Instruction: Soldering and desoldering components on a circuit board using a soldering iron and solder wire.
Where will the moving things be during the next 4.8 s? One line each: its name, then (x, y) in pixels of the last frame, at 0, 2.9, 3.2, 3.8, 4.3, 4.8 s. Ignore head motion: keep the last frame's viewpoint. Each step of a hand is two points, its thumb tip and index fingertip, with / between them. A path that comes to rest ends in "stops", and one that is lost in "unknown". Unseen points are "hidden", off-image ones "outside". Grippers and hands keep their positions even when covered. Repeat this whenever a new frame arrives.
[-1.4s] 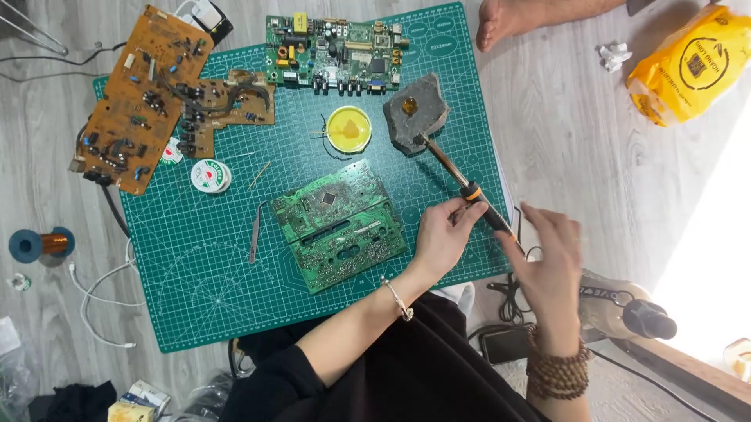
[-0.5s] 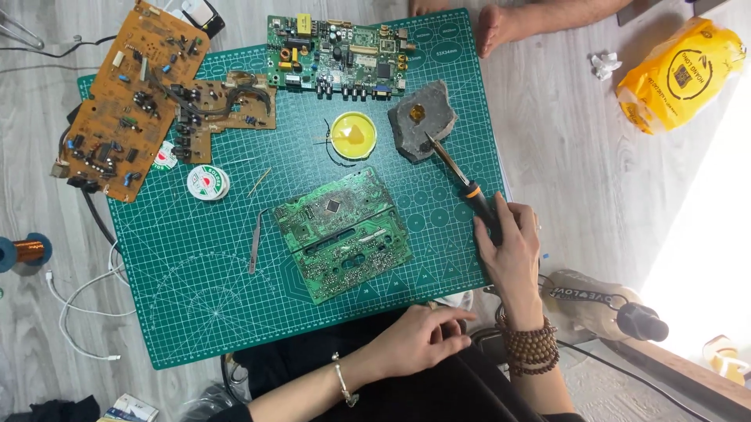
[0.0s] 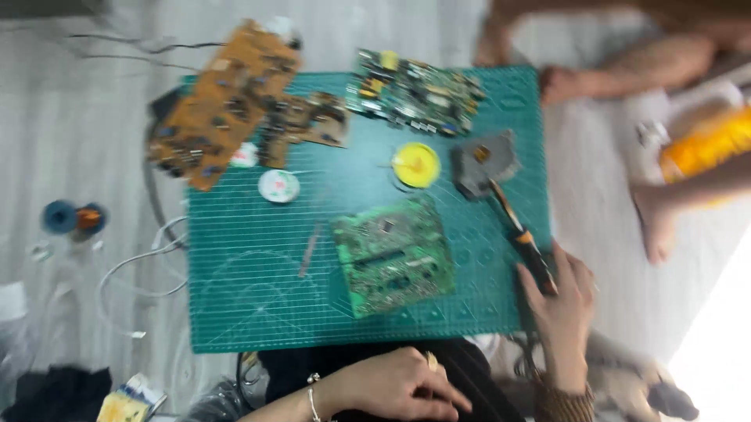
right hand: (522, 269)/(555, 242) outside/(205, 413) outside outside outside outside

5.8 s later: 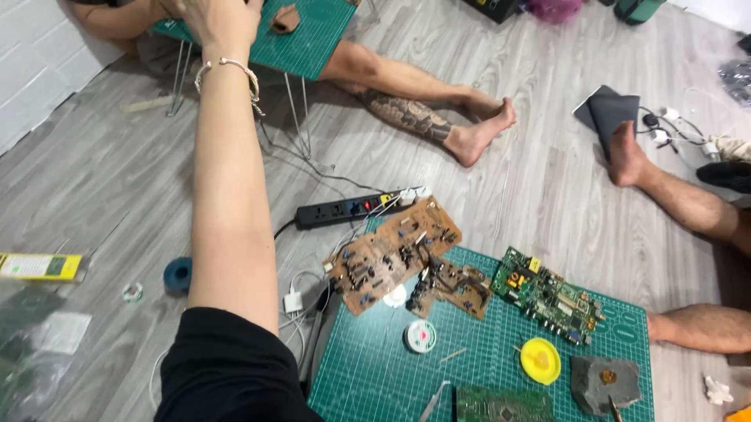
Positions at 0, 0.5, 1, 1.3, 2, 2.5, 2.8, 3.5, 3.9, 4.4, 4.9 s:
black pen-shaped craft knife: hidden hidden (363, 161) outside outside outside outside outside stops
left hand: (259, 10)/(233, 10) (239, 16)/(234, 12) (344, 184)/(347, 184) outside (441, 412)/(442, 406) (438, 404)/(439, 405) (431, 410)/(436, 401) stops

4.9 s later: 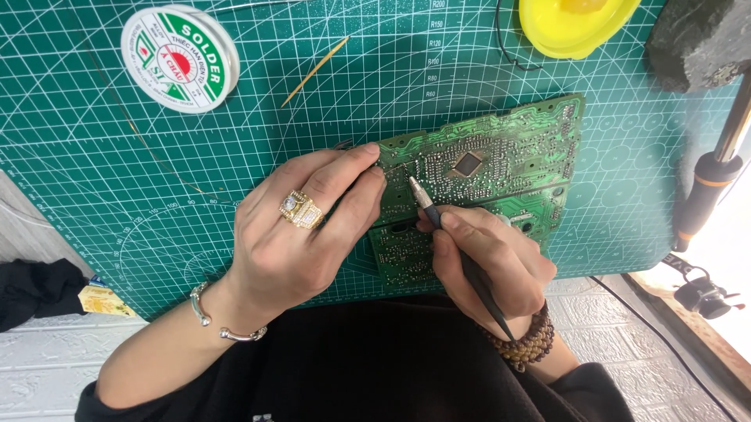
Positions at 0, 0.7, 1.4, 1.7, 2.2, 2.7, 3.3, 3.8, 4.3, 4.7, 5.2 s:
black pen-shaped craft knife: (462, 254) (463, 255) (461, 257) (461, 256) (454, 255) (447, 263) (464, 255) (464, 256) (461, 256) stops
right hand: (437, 230)/(447, 226) (436, 231)/(445, 223) (435, 231)/(444, 226) (434, 230)/(444, 224) (430, 229)/(440, 223) (422, 227)/(431, 226) (426, 215)/(445, 202) (426, 211)/(442, 204) (422, 215)/(438, 202) stops

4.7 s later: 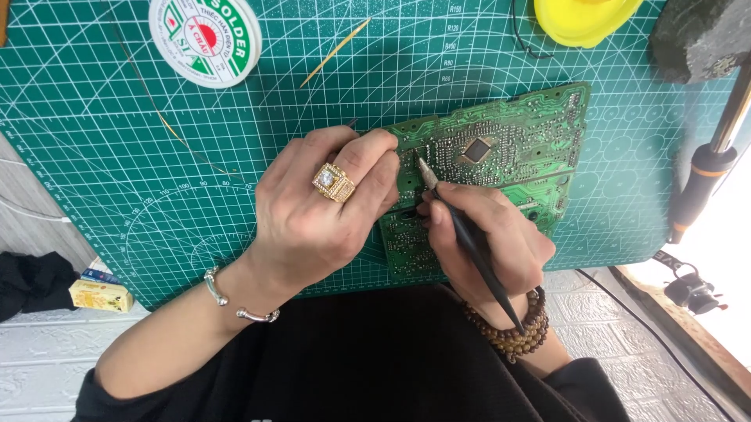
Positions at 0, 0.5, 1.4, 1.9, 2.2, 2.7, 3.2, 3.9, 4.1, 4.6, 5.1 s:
black pen-shaped craft knife: (471, 243) (467, 243) (459, 248) (520, 238) (520, 242) (501, 249) (488, 247) (482, 242) stops
left hand: (387, 150)/(389, 150) (385, 154)/(389, 152) (386, 164)/(390, 158) (398, 164)/(395, 164) (393, 173)/(396, 169) (394, 162)/(392, 167) (390, 156)/(387, 168) (393, 158)/(393, 165) (393, 158)/(391, 164) (395, 159)/(389, 159) (395, 159)/(388, 157)
right hand: (431, 203)/(447, 189) (427, 204)/(446, 192) (423, 209)/(438, 192) (482, 198)/(481, 184) (479, 202)/(482, 188) (453, 204)/(454, 189) (442, 197)/(444, 185) (438, 194)/(438, 183) stops

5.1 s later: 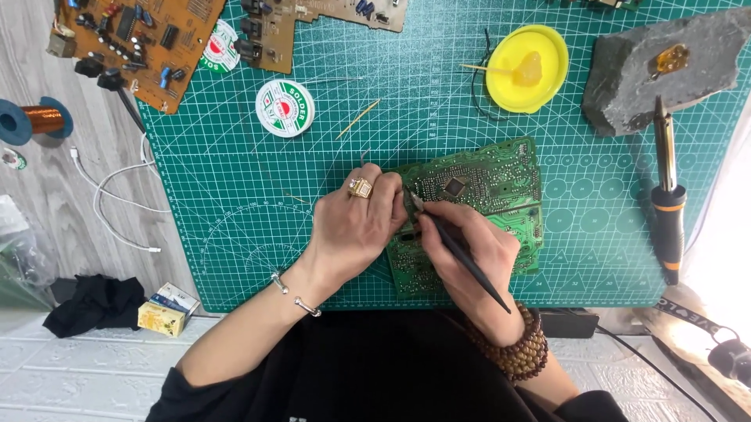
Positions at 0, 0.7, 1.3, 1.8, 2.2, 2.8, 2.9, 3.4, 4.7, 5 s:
black pen-shaped craft knife: (460, 252) (459, 253) (459, 252) (458, 255) (455, 254) (457, 255) (460, 256) (462, 251) (467, 251) (479, 245)
right hand: (427, 213)/(426, 205) (426, 213)/(426, 206) (426, 213)/(426, 204) (423, 216)/(422, 209) (423, 217)/(420, 208) (421, 219)/(420, 212) (424, 220)/(423, 213) (427, 218)/(426, 206) (422, 219)/(421, 213) (444, 214)/(443, 202)

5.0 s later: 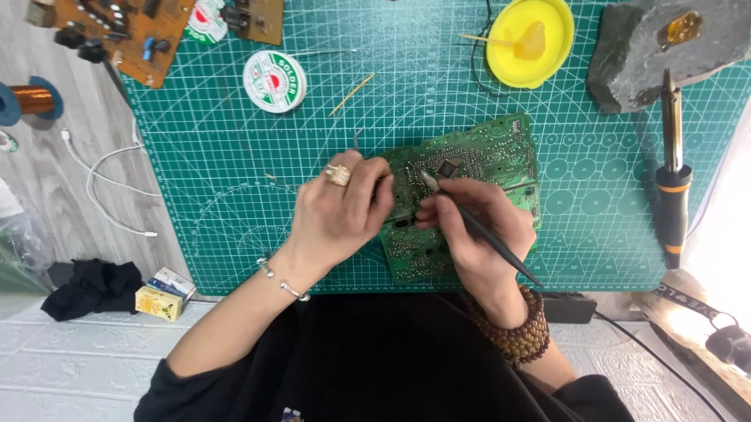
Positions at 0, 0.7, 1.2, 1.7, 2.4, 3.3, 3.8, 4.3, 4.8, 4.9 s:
black pen-shaped craft knife: (481, 231) (454, 233) (450, 229) (450, 228) (448, 221) (461, 227) (448, 227) stops
right hand: (443, 199)/(443, 186) (421, 200)/(421, 190) (418, 202)/(419, 194) (419, 200)/(419, 192) (415, 198)/(414, 188) (425, 202)/(420, 190) (415, 202)/(417, 190) (410, 199)/(409, 193) (410, 205)/(406, 198) (411, 208)/(407, 199)

